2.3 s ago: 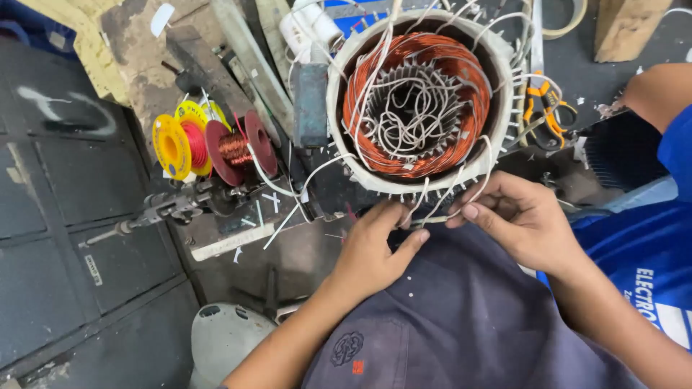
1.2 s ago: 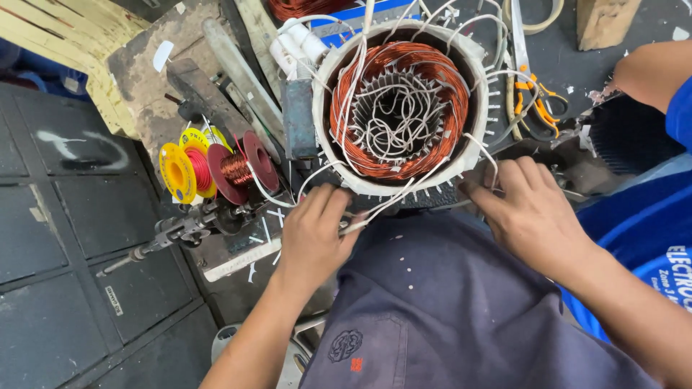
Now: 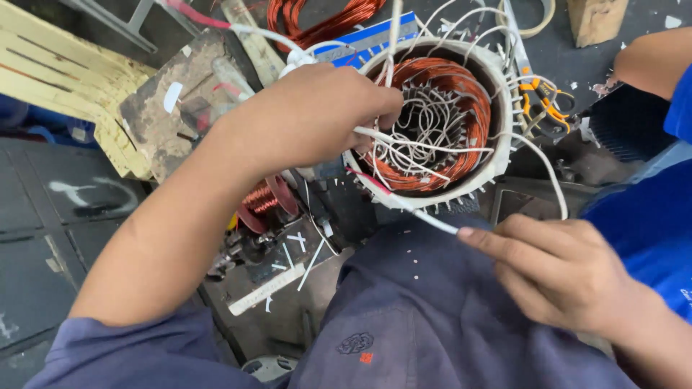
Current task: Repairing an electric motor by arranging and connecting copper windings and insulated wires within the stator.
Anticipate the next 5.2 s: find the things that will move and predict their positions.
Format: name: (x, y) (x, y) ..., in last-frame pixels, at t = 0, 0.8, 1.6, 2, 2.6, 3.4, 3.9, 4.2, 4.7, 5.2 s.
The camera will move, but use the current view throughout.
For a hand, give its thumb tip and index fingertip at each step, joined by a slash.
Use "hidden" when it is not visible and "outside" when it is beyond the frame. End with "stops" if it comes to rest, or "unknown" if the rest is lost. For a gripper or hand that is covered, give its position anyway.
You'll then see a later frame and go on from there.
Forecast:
white sleeved lead wire with red tip: (438, 224) (407, 221) (452, 296) (421, 203) (386, 184) (369, 175) (373, 173) (362, 174) (348, 159) (321, 127)
white sleeved lead wire with red tip: (368, 133) (340, 115) (335, 152) (356, 108) (325, 116) (290, 144) stops
left hand: (362, 151)/(372, 125) (347, 123)/(312, 134) (325, 150)/(312, 144) (354, 96)/(350, 93) (345, 135)/(331, 86) (315, 157)/(331, 137) (299, 152)/(296, 152) (297, 140)/(305, 136) (281, 135)/(286, 128) (265, 134)/(267, 128)
right hand: (500, 252)/(465, 230) (441, 269)/(428, 237) (482, 297)/(470, 277) (459, 240)/(437, 208) (418, 226)/(403, 192) (380, 191)/(363, 165) (423, 204)/(396, 175) (393, 215)/(361, 173) (391, 202)/(373, 184) (378, 182)/(378, 180)

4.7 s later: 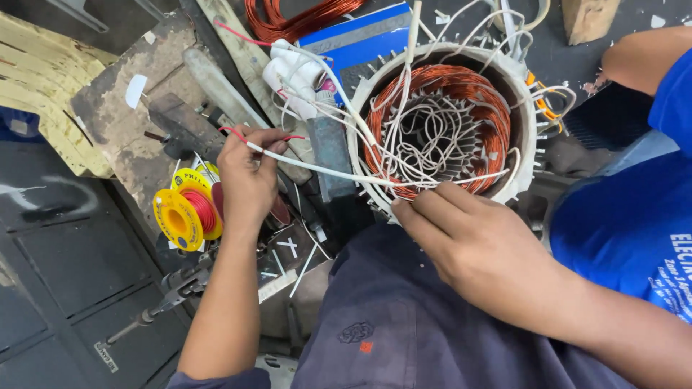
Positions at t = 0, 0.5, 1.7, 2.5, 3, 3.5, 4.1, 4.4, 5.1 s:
white sleeved lead wire with red tip: (362, 173) (331, 138) (301, 170) hidden hidden hidden hidden hidden hidden
white sleeved lead wire with red tip: (308, 166) (308, 166) (308, 166) (341, 210) (328, 234) (327, 226) (317, 225) (336, 226) (336, 226)
left hand: (280, 143)/(286, 136) (260, 141)/(263, 134) (274, 187)/(284, 175) (330, 257)/(328, 203) (431, 225)/(438, 217) (437, 234)/(428, 215) (452, 224)/(438, 207) (516, 326)/(494, 299) (368, 267)/(389, 268)
right hand: (421, 226)/(400, 207) (410, 209)/(407, 204) (446, 213)/(401, 201) (525, 174)/(510, 161) (524, 192)/(502, 181) (525, 213)/(491, 190) (624, 104)/(605, 102) (568, 47)/(562, 39) (568, 17)/outside

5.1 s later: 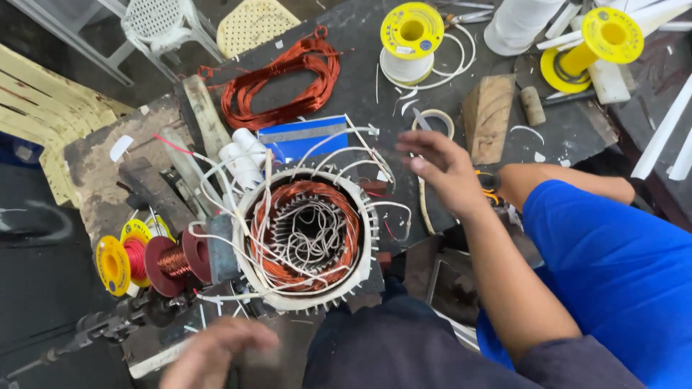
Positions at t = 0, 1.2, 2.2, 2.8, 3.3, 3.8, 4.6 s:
white sleeved lead wire with red tip: (227, 298) (227, 298) (227, 298) (225, 285) (232, 284) (222, 287) (197, 276)
flat wooden stick: hidden hidden hidden (327, 213) (336, 216) (331, 245) (345, 261)
left hand: (239, 335)/(259, 338) (254, 282)/(242, 255) (137, 181)/(104, 156) (300, 316)/(282, 305) (310, 297)/(294, 288) (293, 297)/(273, 287) (264, 301)/(238, 274)
right hand: (412, 161)/(406, 138) (312, 213)/(289, 178) (388, 190)/(387, 157) (328, 227)/(336, 237) (336, 222)/(351, 232) (339, 249)/(351, 254) (355, 258)/(399, 273)

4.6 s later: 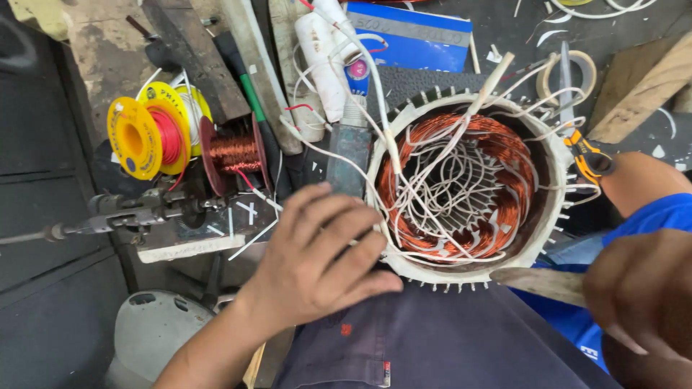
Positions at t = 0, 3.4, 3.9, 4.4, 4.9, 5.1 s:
white sleeved lead wire with red tip: (277, 207) (337, 253) (337, 253) (337, 253) (358, 316) (402, 339)
thin white wire: (341, 158) (320, 170) (319, 173) (341, 183) stops
flat wooden stick: (573, 287) hidden (549, 118) (539, 105) hidden hidden
left hand: (411, 290)/(377, 243) (300, 160)/(305, 143) (289, 169)/(289, 166) (303, 221)/(290, 176) (317, 315)/(322, 300) (366, 340)/(367, 323)

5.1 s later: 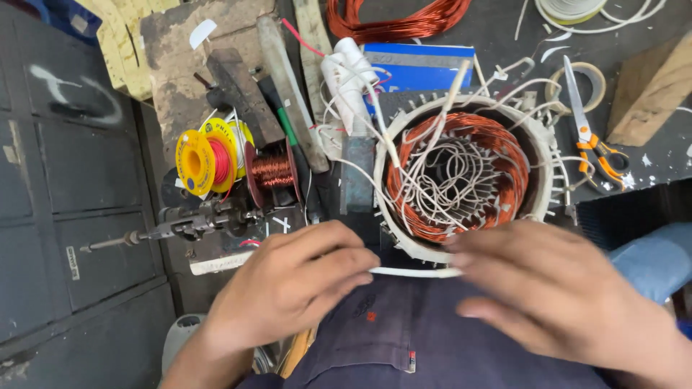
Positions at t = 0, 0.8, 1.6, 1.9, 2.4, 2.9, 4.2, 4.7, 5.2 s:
white sleeved lead wire with red tip: (400, 272) (452, 282) (476, 295) (452, 286) (431, 270) (414, 243) (419, 225) (418, 215) (400, 226)
thin white wire: (355, 165) (366, 174) (359, 192) (368, 178) (369, 176) (357, 180) (359, 147) stops
left hand: (371, 274)/(372, 262) (353, 182)/(355, 166) (353, 195)/(346, 183) (381, 146)/(363, 146) (344, 180)/(359, 173) (332, 175)/(338, 164) (354, 187)/(365, 175) (360, 194)/(377, 184) (365, 185)/(372, 170)
right hand: (471, 306)/(456, 270) (495, 317)/(465, 288) (509, 327)/(489, 297) (477, 325)/(465, 288) (444, 317)/(439, 277) (425, 281)/(422, 248) (440, 253)/(429, 225) (450, 237)/(432, 215) (431, 266)/(412, 230)

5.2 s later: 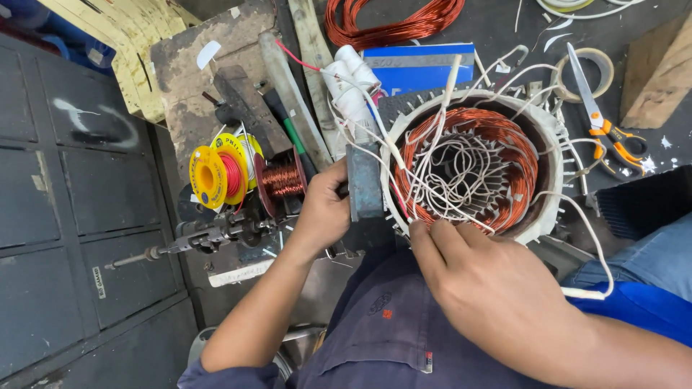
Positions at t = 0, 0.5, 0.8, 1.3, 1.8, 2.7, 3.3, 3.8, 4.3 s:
white sleeved lead wire with red tip: (411, 221) (418, 243) (394, 194) (342, 186) (341, 183) (335, 189) (332, 174) (330, 159) (336, 159)
left hand: (374, 185)/(379, 169) (349, 178)/(341, 183) (330, 180)/(322, 186) (309, 189)/(302, 198) (297, 190)/(299, 194) (305, 220)/(296, 228) (294, 200)/(299, 176) (417, 257)/(402, 216) (417, 258)/(407, 218)
right hand: (445, 260)/(423, 225) (462, 295)/(435, 252) (449, 256)/(437, 233) (438, 271)/(432, 246) (432, 255)/(419, 234) (454, 242)/(417, 231) (450, 242)/(417, 226) (471, 252)/(425, 236) (518, 263)/(494, 243)

